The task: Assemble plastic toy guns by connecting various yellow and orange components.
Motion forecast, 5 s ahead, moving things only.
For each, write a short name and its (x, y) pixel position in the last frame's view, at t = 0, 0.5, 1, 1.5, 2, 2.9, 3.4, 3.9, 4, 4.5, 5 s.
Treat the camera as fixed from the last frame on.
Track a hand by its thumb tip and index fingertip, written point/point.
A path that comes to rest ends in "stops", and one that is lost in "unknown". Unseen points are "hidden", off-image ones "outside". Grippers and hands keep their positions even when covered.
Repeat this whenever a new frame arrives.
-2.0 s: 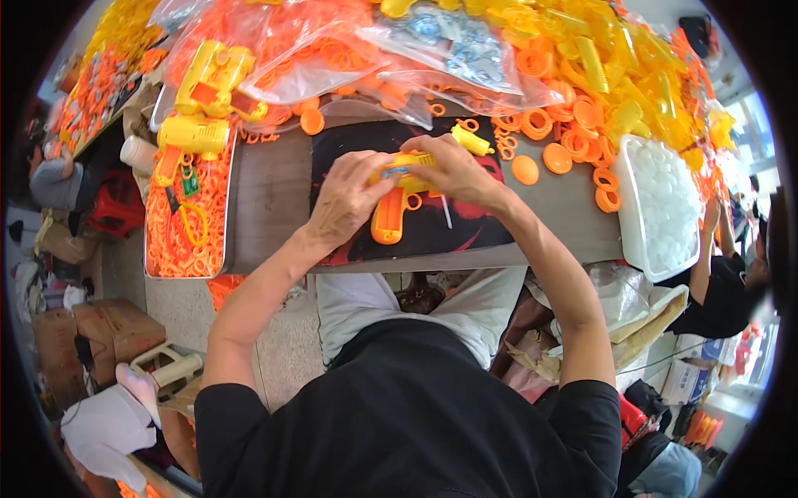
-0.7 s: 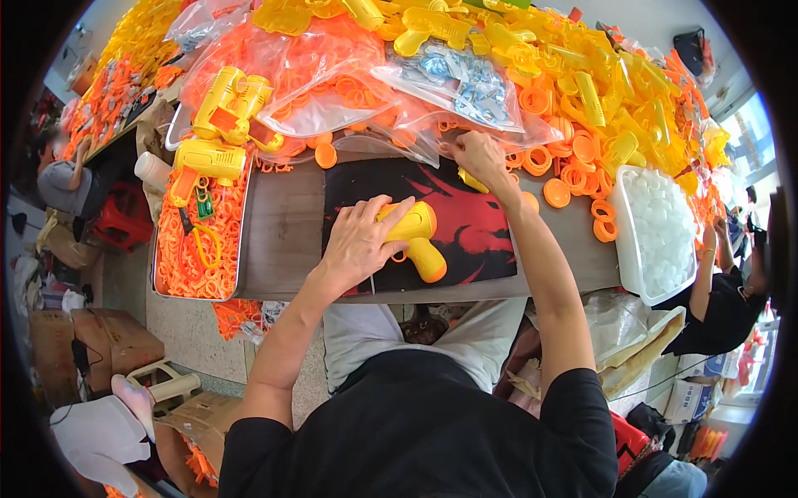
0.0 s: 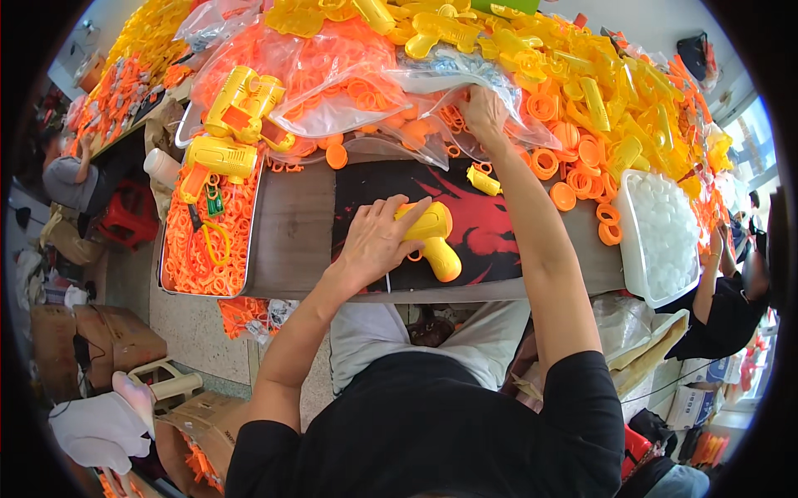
orange oval frame piece: hidden (471, 141) (461, 172) (423, 204) (432, 211) (437, 213) (437, 215) (437, 215) (437, 215) hidden hidden
blue oval label: hidden hidden hidden hidden hidden (478, 103) (461, 146) (417, 165) (421, 161) (468, 202) (459, 213)
blue oval label: hidden hidden hidden hidden hidden hidden (459, 167) (438, 183) stops
left hand: (418, 247)/(427, 201) (438, 211)/(434, 170) (448, 166)/(447, 166) (412, 198)/(416, 193) (429, 222)/(422, 204) (433, 222)/(424, 196) (464, 150)/(462, 131) (409, 158)/(403, 159) (411, 160)/(404, 161) (433, 217)/(427, 195) (431, 226)/(425, 213)
right hand: (458, 101)/(468, 98) (476, 147)/(467, 140) (466, 173)/(455, 166) (437, 207)/(440, 206) (472, 160)/(470, 158) (484, 121)/(478, 118) (467, 142)/(462, 138) (436, 172)/(441, 168) (431, 172)/(434, 167) (487, 196)/(492, 205) (474, 208)/(483, 216)

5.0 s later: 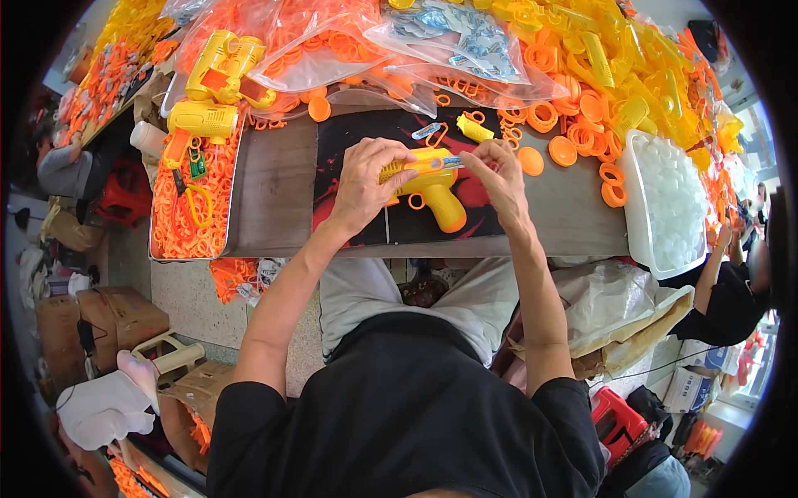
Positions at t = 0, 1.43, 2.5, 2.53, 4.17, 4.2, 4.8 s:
yellow toy gun: (424, 173) (425, 179) (642, 329) (640, 324) hidden hidden hidden
yellow toy gun: (209, 63) (209, 63) (209, 63) (209, 63) (184, 48) (184, 43) (235, 133)
blue oval label: (446, 162) (420, 170) hidden hidden hidden hidden hidden
left hand: (415, 175)/(409, 161) (409, 188)/(427, 172) (404, 211)/(418, 203) (398, 211)/(413, 203) (192, 56)/(183, 47) (192, 55)/(185, 44) (240, 142)/(234, 117)
right hand: (462, 156)/(473, 165) (433, 161)/(430, 155) (634, 329)/(655, 328) (635, 324)/(655, 320) (578, 155)/(580, 154) (573, 143)/(577, 145) (485, 145)/(483, 138)

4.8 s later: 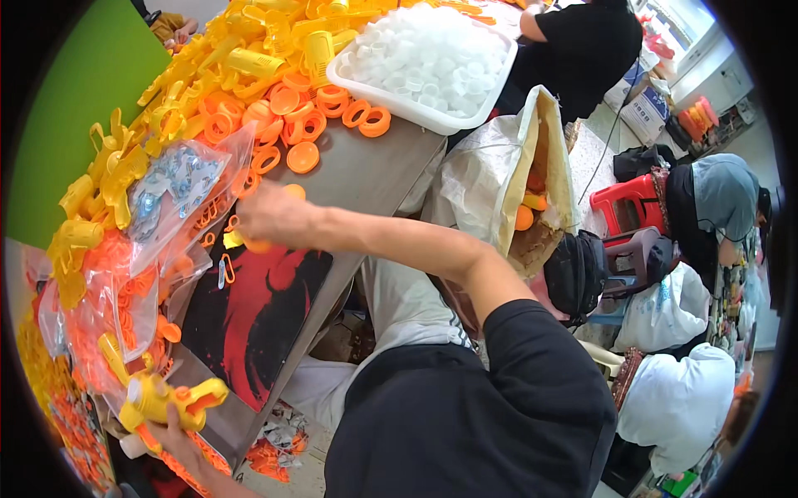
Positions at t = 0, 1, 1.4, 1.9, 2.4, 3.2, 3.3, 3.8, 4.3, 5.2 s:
yellow toy gun: (160, 398) (247, 290) (241, 286) (240, 282) (239, 281) (273, 316) (267, 326) (234, 413) (242, 400) (254, 372)
orange nozzle ring: (258, 242) (236, 270) (229, 274) (237, 265) (237, 262) (282, 307) (273, 316) (195, 398) (203, 390) (213, 354)
left hand: (165, 402)/(149, 391) (273, 301)/(229, 274) (264, 298)/(223, 263) (262, 298)/(225, 263) (262, 297)/(221, 259) (297, 329)/(271, 289) (297, 339)/(255, 296) (206, 429)/(204, 378) (210, 418)/(211, 369) (219, 384)/(227, 334)
right hand: (258, 231)/(251, 230) (247, 281)/(221, 258) (250, 284)/(205, 270) (267, 270)/(215, 261) (267, 274)/(217, 257) (231, 282)/(237, 304) (215, 283)/(230, 312) (243, 266)/(232, 265) (267, 166)/(271, 162) (299, 139)/(296, 135)

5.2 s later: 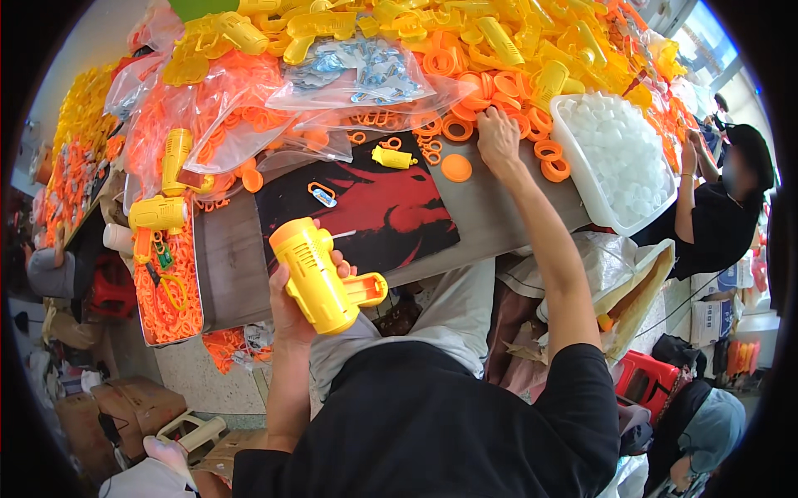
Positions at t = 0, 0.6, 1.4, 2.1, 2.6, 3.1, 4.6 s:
yellow toy gun: (317, 276) (318, 205) (286, 229) (323, 223) (361, 232) (383, 256) (273, 248)
orange nozzle ring: (293, 232) (288, 175) (241, 209) hidden hidden hidden (296, 299)
orange domed cap: (456, 167) (456, 167) (456, 167) (455, 165) (378, 210) (407, 246) (253, 228)
left hand: (279, 262)/(316, 225) (303, 199)/(299, 176) (275, 252)/(240, 203) (341, 253)/(313, 208) (383, 255)/(355, 196) (397, 273)/(398, 221) (282, 247)/(236, 223)
right hand: (483, 127)/(483, 122) (356, 229)/(357, 223) (312, 277)/(312, 204) (449, 174)/(457, 150) (379, 190)/(372, 189) (371, 193)/(362, 197) (324, 193)/(315, 174)

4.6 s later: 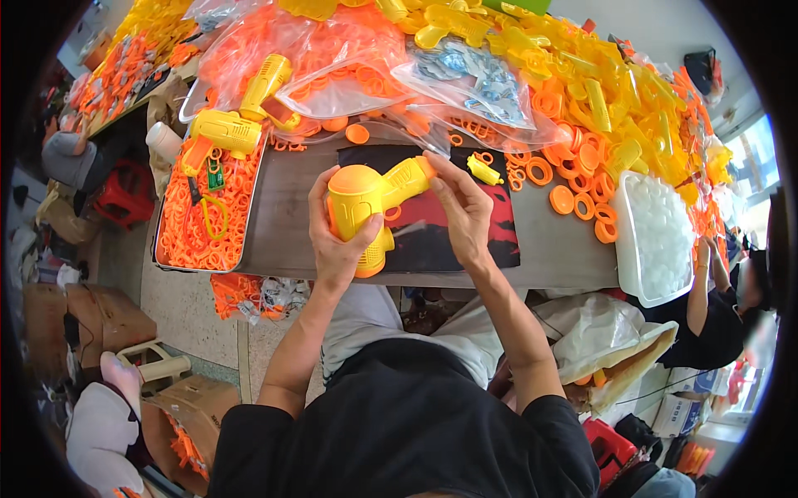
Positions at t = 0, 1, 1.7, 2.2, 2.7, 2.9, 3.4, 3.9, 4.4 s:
yellow toy gun: (364, 209) (429, 246) (299, 268) (359, 197) (373, 200) (390, 199) (417, 197) (412, 194) (351, 223)
orange nozzle ring: (368, 268) (400, 210) (264, 243) (356, 161) (369, 164) (388, 165) (408, 170) (403, 163) (382, 205)
orange domed cap: (354, 182) (455, 276) (325, 296) hidden hidden hidden hidden hidden hidden
thin orange ring: hidden hidden hidden (418, 162) (442, 192) (436, 205) hidden hidden hidden
left hand: (376, 212)/(334, 169) (435, 286)/(449, 232) (280, 248)/(284, 235) (382, 189)/(348, 150) (391, 195)/(362, 157) (407, 198)/(387, 159) (437, 203)/(396, 145) (431, 183)/(399, 147) (345, 245)/(331, 198)
right hand: (435, 179)/(430, 157) (478, 223)/(474, 239) (388, 93)/(383, 87) (415, 176)/(425, 140) (450, 210)/(442, 179) (443, 208)/(445, 188) (437, 201)/(440, 191) (439, 189)/(420, 178) (413, 179)/(424, 175)

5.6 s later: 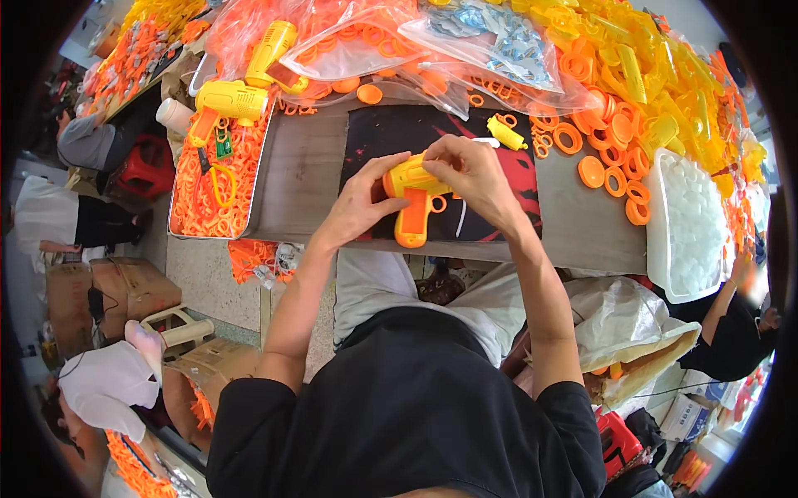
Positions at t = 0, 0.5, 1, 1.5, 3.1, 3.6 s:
yellow toy gun: (415, 184) (427, 184) (425, 178) (435, 178) (448, 178) (449, 182)
blue oval label: (486, 142) (486, 142) (481, 132) (467, 140) (438, 174) (441, 173)
left hand: (409, 205)/(410, 160) (415, 178)/(418, 164) (400, 168)/(402, 150) (462, 136)/(467, 114) (437, 186)/(438, 166) (438, 186)/(438, 171)
right hand: (429, 166)/(432, 162) (439, 163)/(438, 155) (493, 144)/(494, 139) (484, 152)/(483, 153) (474, 191)/(454, 173) (466, 165)/(466, 150)

